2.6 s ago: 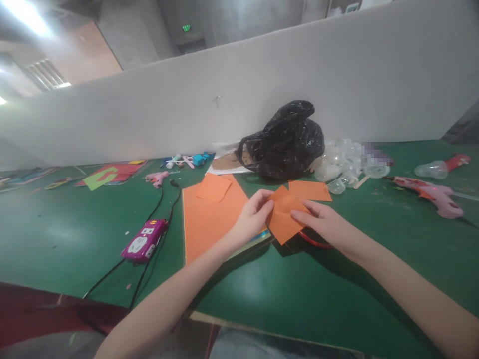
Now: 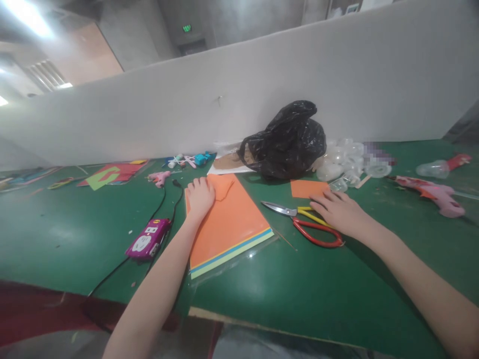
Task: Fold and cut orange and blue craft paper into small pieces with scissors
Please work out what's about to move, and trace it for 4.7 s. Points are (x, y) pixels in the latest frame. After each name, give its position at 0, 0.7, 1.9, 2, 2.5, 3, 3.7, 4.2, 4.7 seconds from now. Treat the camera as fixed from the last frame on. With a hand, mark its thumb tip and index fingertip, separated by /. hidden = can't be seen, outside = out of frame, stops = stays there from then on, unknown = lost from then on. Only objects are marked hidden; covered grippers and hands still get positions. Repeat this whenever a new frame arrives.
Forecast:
orange paper piece: (310, 189) hidden (295, 187) (294, 182) (273, 196) (277, 200) (277, 195) (274, 201) (275, 196)
left hand: (210, 184)/(206, 184) (210, 185)/(206, 184) (211, 182)/(208, 176) (220, 180)/(217, 170) (266, 191)/(263, 185) (270, 200)/(266, 199) (279, 209)/(281, 200) (276, 200)/(280, 200) (279, 200)/(287, 199)

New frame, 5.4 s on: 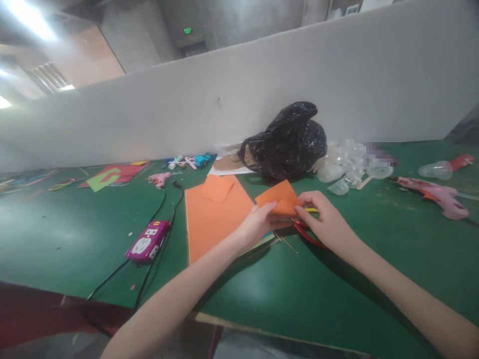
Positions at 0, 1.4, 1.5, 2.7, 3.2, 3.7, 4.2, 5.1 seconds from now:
orange paper piece: (278, 198) (279, 197) (280, 198) (281, 197) (284, 193) (296, 196) (304, 203) (267, 176)
left hand: (282, 202)/(290, 202) (288, 208)/(292, 207) (288, 207)/(292, 207) (281, 198)/(280, 209) (278, 195)/(282, 210) (283, 197)/(283, 216) (289, 205)/(283, 228) (256, 184)/(252, 209)
right hand: (297, 206)/(298, 207) (293, 209)/(293, 207) (293, 209)/(293, 207) (294, 207)/(295, 208) (299, 200)/(300, 202) (286, 212)/(282, 210) unknown

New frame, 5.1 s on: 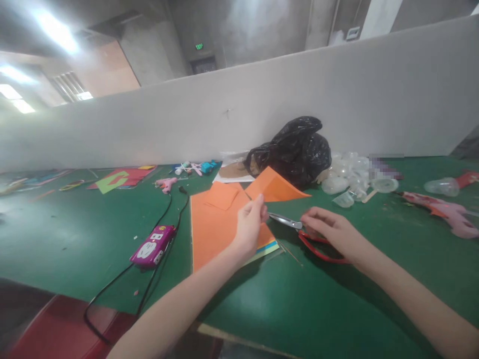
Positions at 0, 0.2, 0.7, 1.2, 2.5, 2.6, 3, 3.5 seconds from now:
orange paper piece: (273, 186) (304, 209) (274, 190) (295, 204) (276, 202) (275, 203) (240, 185) (252, 183)
left hand: (263, 194)/(258, 218) (287, 211)/(281, 236) (265, 196)/(259, 219) (283, 206)/(277, 231) (288, 211)/(289, 235) (285, 209)/(289, 229) (253, 187)/(262, 191) (259, 194)/(263, 197)
right hand: (301, 218)/(306, 226) (291, 223)/(297, 236) (316, 208)/(319, 222) (299, 216)/(311, 232) (290, 229)/(293, 252) (291, 228)/(290, 248) (305, 231)/(305, 227) (308, 236)/(312, 234)

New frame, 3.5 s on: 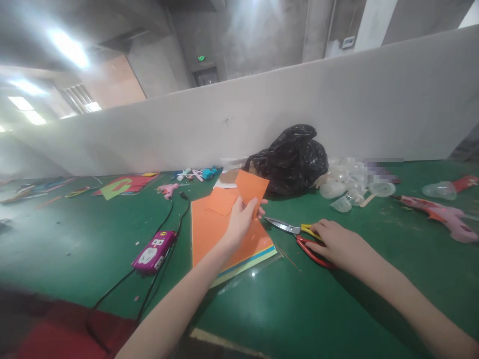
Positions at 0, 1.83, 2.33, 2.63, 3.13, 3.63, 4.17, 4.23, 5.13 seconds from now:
orange paper piece: (251, 188) (267, 193) (268, 193) (268, 194) (267, 193) (267, 193) (269, 193) stops
left hand: (258, 199)/(262, 202) (270, 204)/(268, 220) (271, 204)/(263, 218) (270, 204)/(263, 217) (270, 204)/(264, 218) (269, 204)/(264, 220) (270, 205)/(264, 221) stops

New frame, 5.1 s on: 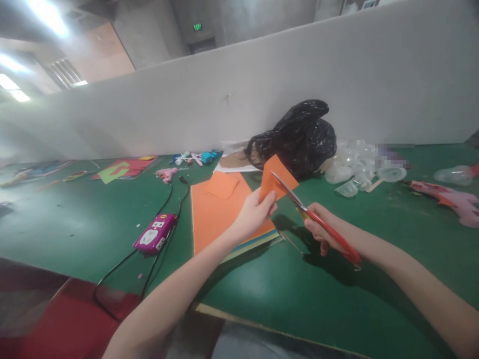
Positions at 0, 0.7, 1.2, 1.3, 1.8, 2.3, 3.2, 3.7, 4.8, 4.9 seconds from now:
orange paper piece: (275, 177) (276, 177) (277, 179) (277, 178) (279, 181) (278, 181) (283, 186) (285, 187) stops
left hand: (275, 190)/(268, 206) (276, 190)/(268, 208) (279, 191)/(270, 210) (276, 188)/(267, 206) (278, 188)/(270, 206) (277, 191)/(269, 212) (281, 195)/(273, 216) (284, 196)/(272, 217) (284, 200)/(271, 219) (283, 201)/(270, 219)

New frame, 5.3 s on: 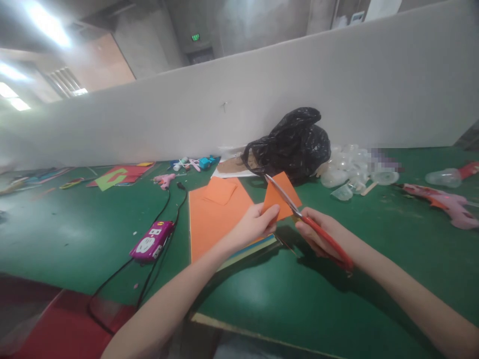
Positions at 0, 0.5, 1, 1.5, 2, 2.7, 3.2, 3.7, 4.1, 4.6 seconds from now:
orange paper piece: (280, 196) (277, 201) (275, 202) (271, 202) (273, 201) (291, 231) (293, 222) (293, 220) (290, 217) (261, 196)
red and yellow scissors: (303, 218) (304, 219) (304, 216) (309, 212) (310, 219) (320, 240) stops
left hand: (280, 206)/(267, 226) (280, 206)/(269, 230) (278, 205)/(271, 232) (283, 219)/(278, 212) (282, 214)/(272, 218) (282, 241)/(273, 247) (283, 223)/(278, 236) (288, 215)/(288, 218) (286, 212)/(286, 209) (252, 189)/(252, 187)
right hand: (289, 226)/(306, 231) (288, 226)/(307, 232) (289, 222)/(308, 228) (306, 215)/(321, 218) (309, 213)/(312, 215) (292, 219)/(288, 216) (295, 216)/(291, 212) (300, 210)/(294, 207) (299, 210)/(291, 205) (296, 212)/(294, 210)

